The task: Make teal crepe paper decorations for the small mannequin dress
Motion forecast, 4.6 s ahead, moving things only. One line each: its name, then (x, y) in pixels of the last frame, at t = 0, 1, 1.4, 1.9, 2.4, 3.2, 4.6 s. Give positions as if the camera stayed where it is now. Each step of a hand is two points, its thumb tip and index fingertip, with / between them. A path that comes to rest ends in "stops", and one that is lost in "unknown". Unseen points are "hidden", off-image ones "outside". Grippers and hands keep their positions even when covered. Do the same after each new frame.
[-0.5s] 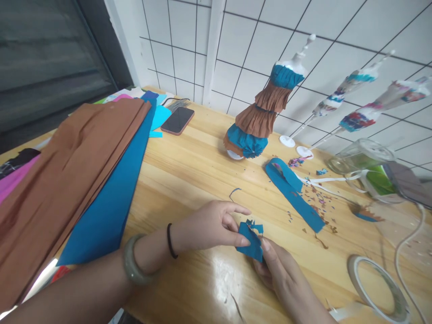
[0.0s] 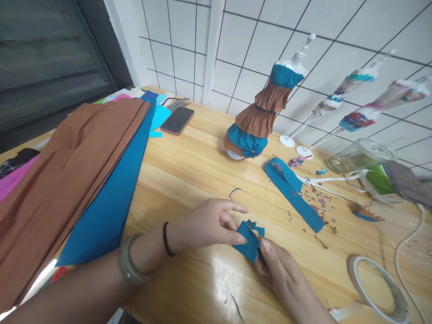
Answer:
left hand: (247, 247)/(251, 215) (244, 238)/(248, 211) (246, 243)/(250, 214) (247, 245)/(252, 217) (248, 248)/(252, 219) (246, 246)/(251, 216) (242, 238)/(247, 212)

